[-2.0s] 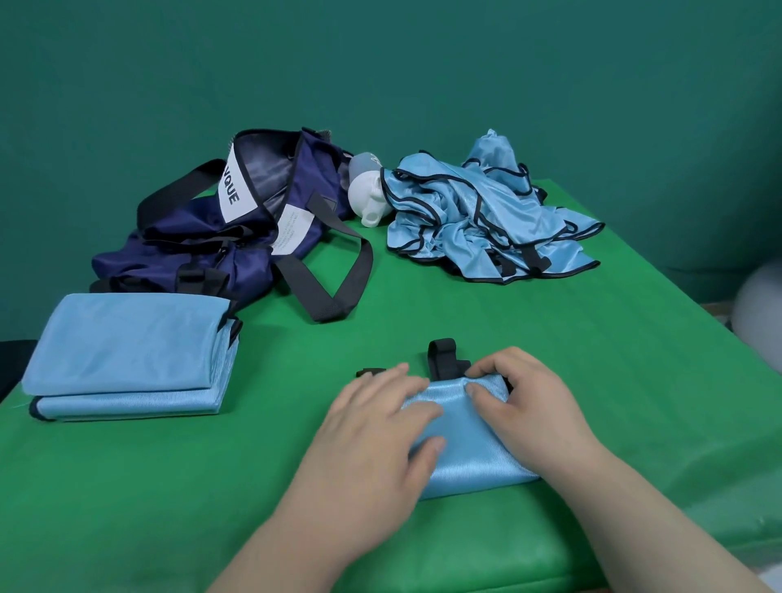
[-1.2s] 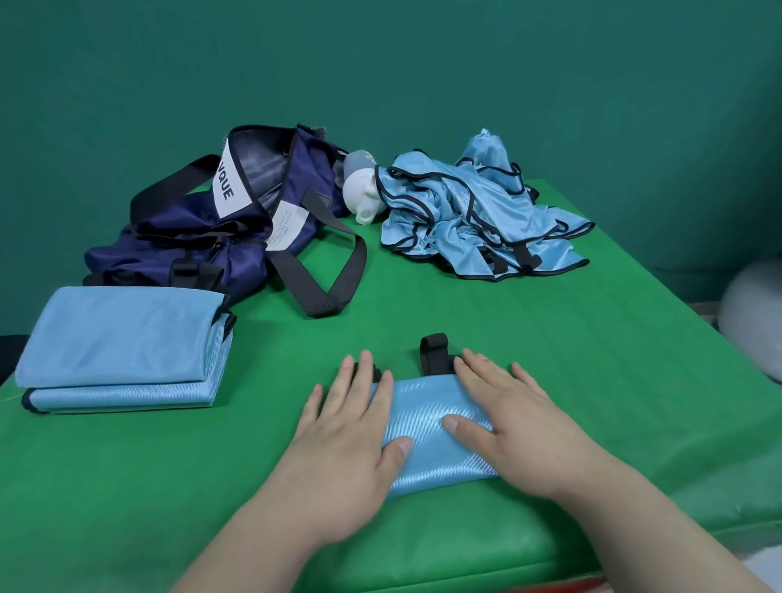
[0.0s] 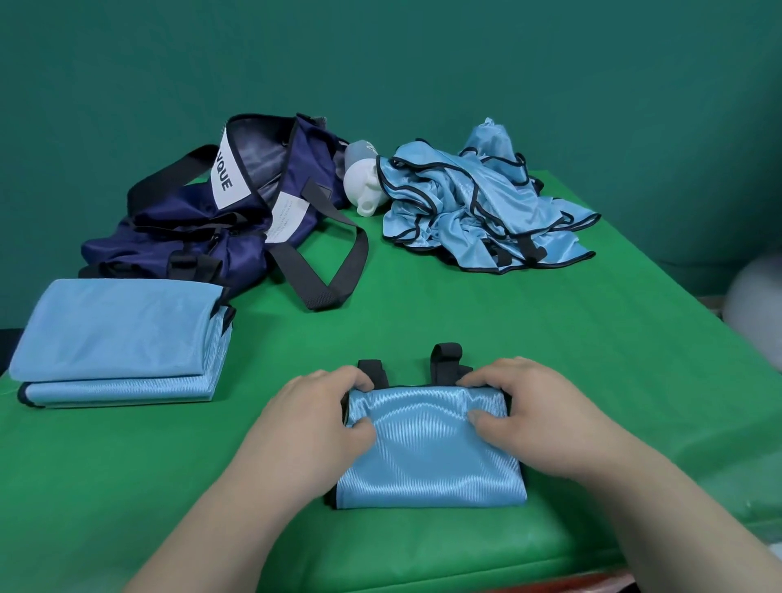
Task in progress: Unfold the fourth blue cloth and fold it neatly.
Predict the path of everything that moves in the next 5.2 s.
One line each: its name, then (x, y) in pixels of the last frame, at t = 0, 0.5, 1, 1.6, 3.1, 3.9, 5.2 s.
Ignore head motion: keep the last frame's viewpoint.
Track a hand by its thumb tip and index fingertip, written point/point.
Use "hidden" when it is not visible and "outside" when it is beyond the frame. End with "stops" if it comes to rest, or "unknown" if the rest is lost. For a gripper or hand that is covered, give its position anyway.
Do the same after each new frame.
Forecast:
light blue satin cloth with black trim: (428, 446) (428, 448) (429, 438) (423, 428) (117, 319) (87, 362) (109, 367)
left hand: (374, 406)/(378, 377) (368, 413)/(370, 388) (365, 403)/(373, 382) (359, 394)/(350, 373) (52, 281)/(52, 267) (40, 309)/(53, 279) (32, 338)/(29, 310)
right hand: (471, 411)/(454, 385) (472, 415)/(456, 399) (473, 402)/(468, 379) (468, 382)/(485, 366) (183, 286)/(184, 276) (106, 351)/(130, 317) (180, 324)/(169, 314)

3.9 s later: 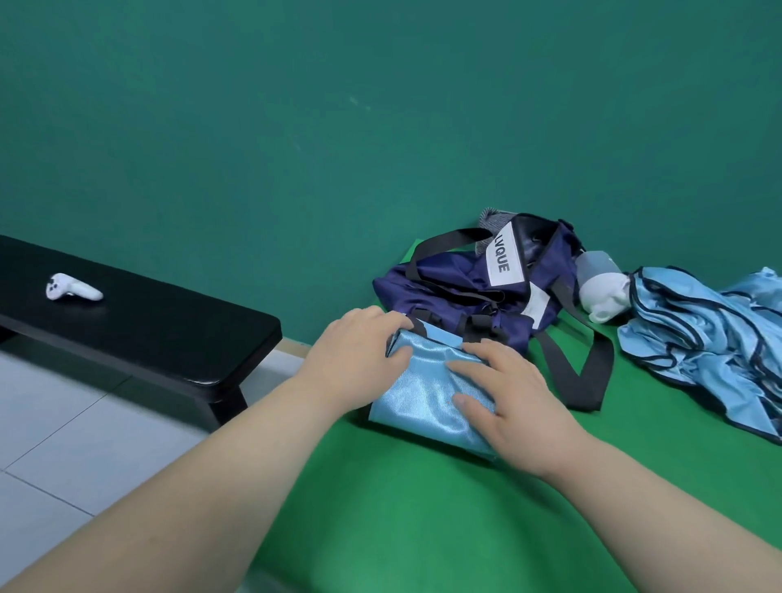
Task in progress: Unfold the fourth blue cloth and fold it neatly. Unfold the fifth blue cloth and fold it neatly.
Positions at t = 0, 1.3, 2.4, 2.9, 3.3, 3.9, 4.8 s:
light blue satin cloth with black trim: (428, 394) (451, 408) (440, 359) (436, 364) (445, 359) stops
left hand: (409, 341)/(413, 318) (403, 362)/(410, 341) (407, 329)/(425, 316) (401, 339)/(418, 324) (387, 330)/(387, 299) (373, 468)/(375, 406) (717, 488)/(722, 449)
right hand: (455, 394)/(448, 364) (502, 390)/(502, 380) (470, 377)/(472, 341) (471, 389)/(474, 344) (479, 372)/(483, 323) (470, 505)/(470, 429) (764, 505)/(755, 451)

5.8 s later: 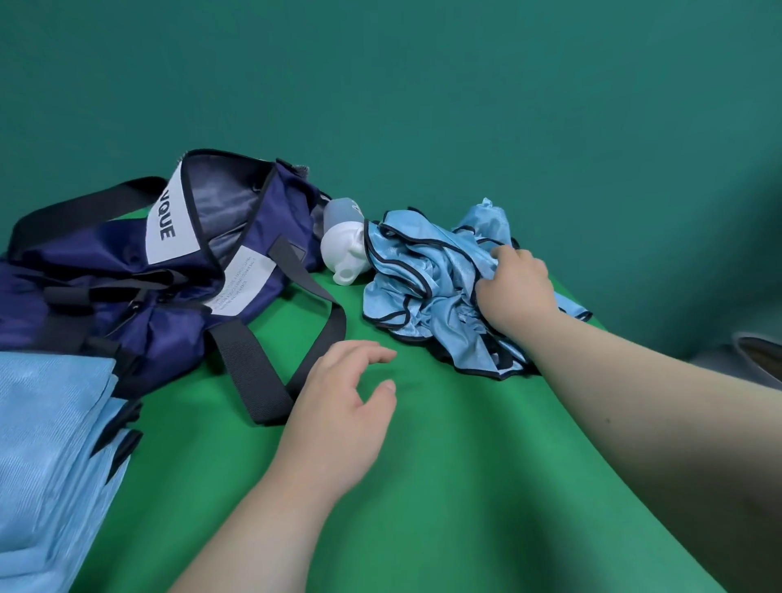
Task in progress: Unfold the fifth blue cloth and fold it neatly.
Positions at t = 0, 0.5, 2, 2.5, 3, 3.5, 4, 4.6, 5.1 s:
light blue satin cloth with black trim: (458, 269) (461, 249) (451, 462) (451, 462) (430, 492) (448, 527) (488, 577) (437, 565) (435, 571)
left hand: (385, 379)/(396, 356) (394, 392)/(406, 373) outside outside/(306, 577) (225, 522)/(242, 498) (232, 519)/(244, 484) (357, 585)/(345, 484) outside/(291, 503) outside
right hand: (490, 280)/(494, 254) (513, 271)/(508, 269) outside outside/(424, 589) (294, 373)/(319, 339) (338, 410)/(291, 369) outside/(486, 530) (471, 559)/(421, 501) (336, 501)/(315, 444)

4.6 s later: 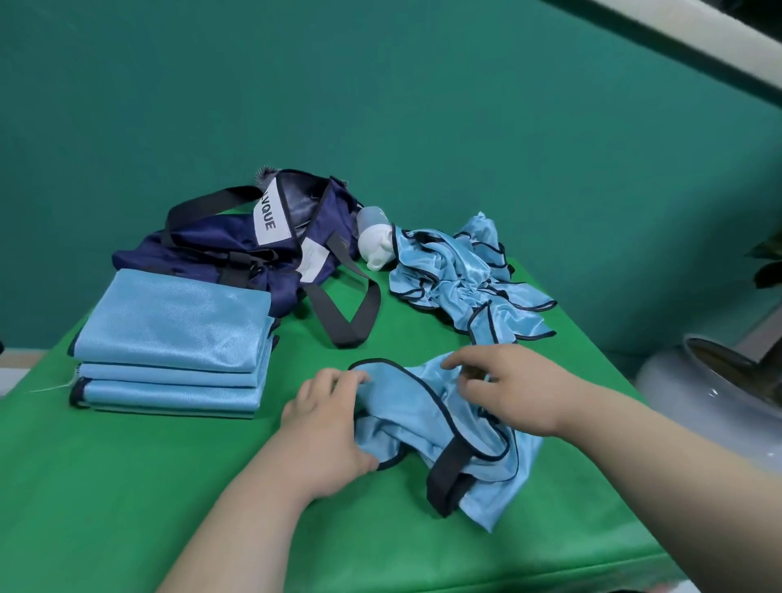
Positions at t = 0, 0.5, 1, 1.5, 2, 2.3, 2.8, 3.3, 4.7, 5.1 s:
light blue satin cloth with black trim: (442, 430) (440, 438) (435, 413) (436, 444) (435, 452) (440, 466) (444, 475) (471, 437) outside outside
left hand: (383, 448)/(371, 370) (356, 413)/(344, 418) (337, 369)/(348, 384) (359, 365)/(372, 360) (362, 386)/(356, 331) (373, 389)/(382, 357) (397, 401)/(371, 398) (433, 394)/(439, 405) unknown
right hand: (466, 383)/(441, 367) (392, 375)/(377, 350) (425, 331)/(427, 336) (390, 359)/(401, 375) (388, 374)/(372, 378) (364, 407)/(367, 395) (389, 407)/(371, 399) (491, 367)/(476, 380) unknown

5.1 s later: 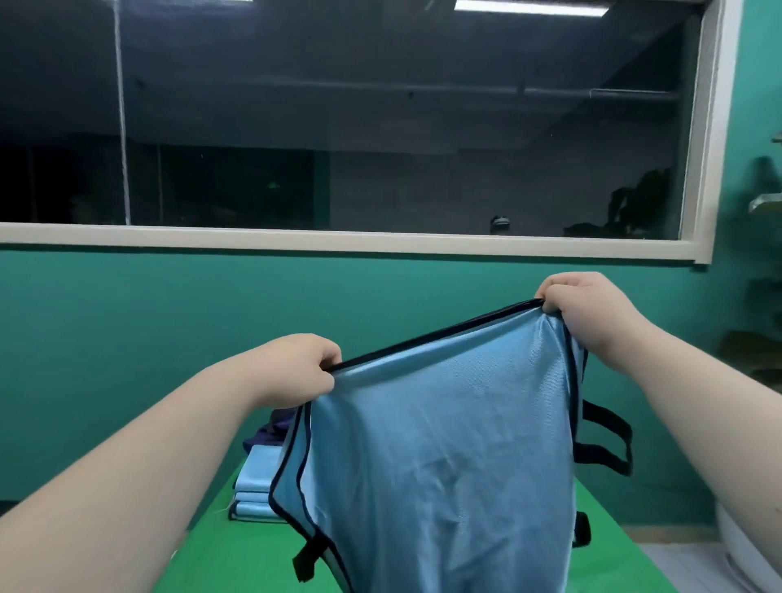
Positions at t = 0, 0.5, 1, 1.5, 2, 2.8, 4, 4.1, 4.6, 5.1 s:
light blue satin cloth with black trim: (440, 471) (430, 466) (423, 473) (414, 477) (424, 490) (437, 506) (442, 511) (444, 512) (432, 504) (422, 457)
left hand: (315, 377)/(321, 382) (293, 370)/(318, 372) (288, 339)/(311, 349) (287, 374)/(289, 355) (282, 382)/(290, 365) (289, 405)/(300, 384) (299, 398)/(310, 375) (296, 404)/(309, 382) (282, 366)/(296, 371) (305, 339)/(311, 342)
right hand: (553, 305)/(546, 314) (550, 332)/(556, 328) (550, 334)/(552, 342) (546, 319)/(557, 338) (552, 333)/(560, 350) (564, 360)/(568, 366) (580, 357)/(589, 370) (585, 363)/(587, 372) (563, 372)/(572, 368) (521, 347)/(528, 342)

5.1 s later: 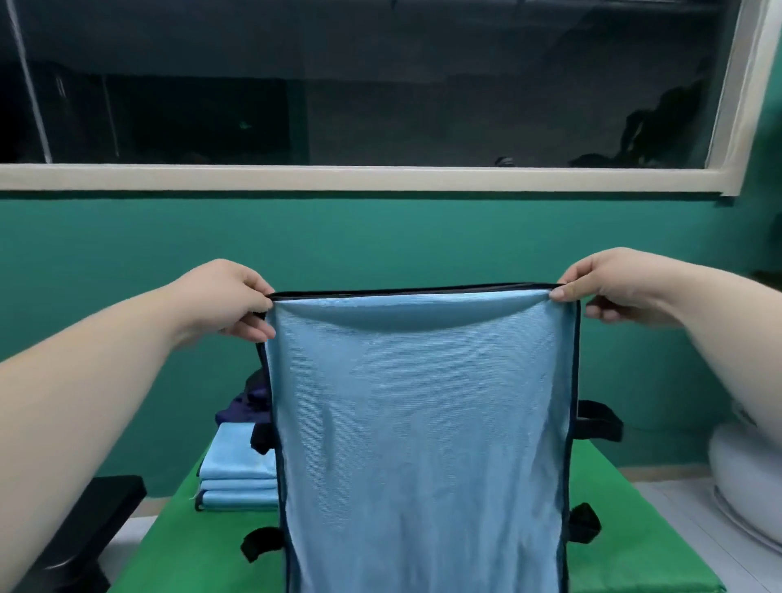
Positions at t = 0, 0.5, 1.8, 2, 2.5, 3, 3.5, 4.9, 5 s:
light blue satin cloth with black trim: (423, 452) (403, 308) outside outside (457, 549) (448, 539) (435, 548) (457, 522) (457, 522)
left hand: (259, 302)/(268, 306) (289, 187)/(299, 188) (280, 562)/(289, 563) (290, 555)/(299, 556) (328, 454)/(336, 452) (360, 445)/(359, 435) (388, 519)/(381, 485) outside/(369, 587) outside/(372, 569)
right hand: (552, 302)/(561, 295) (493, 195)/(498, 189) (677, 552)/(670, 527) (663, 538)/(669, 518) (554, 444)/(567, 444) (503, 451)/(514, 437) (478, 492)/(493, 470) (571, 566)/(568, 535) (578, 574)/(574, 540)

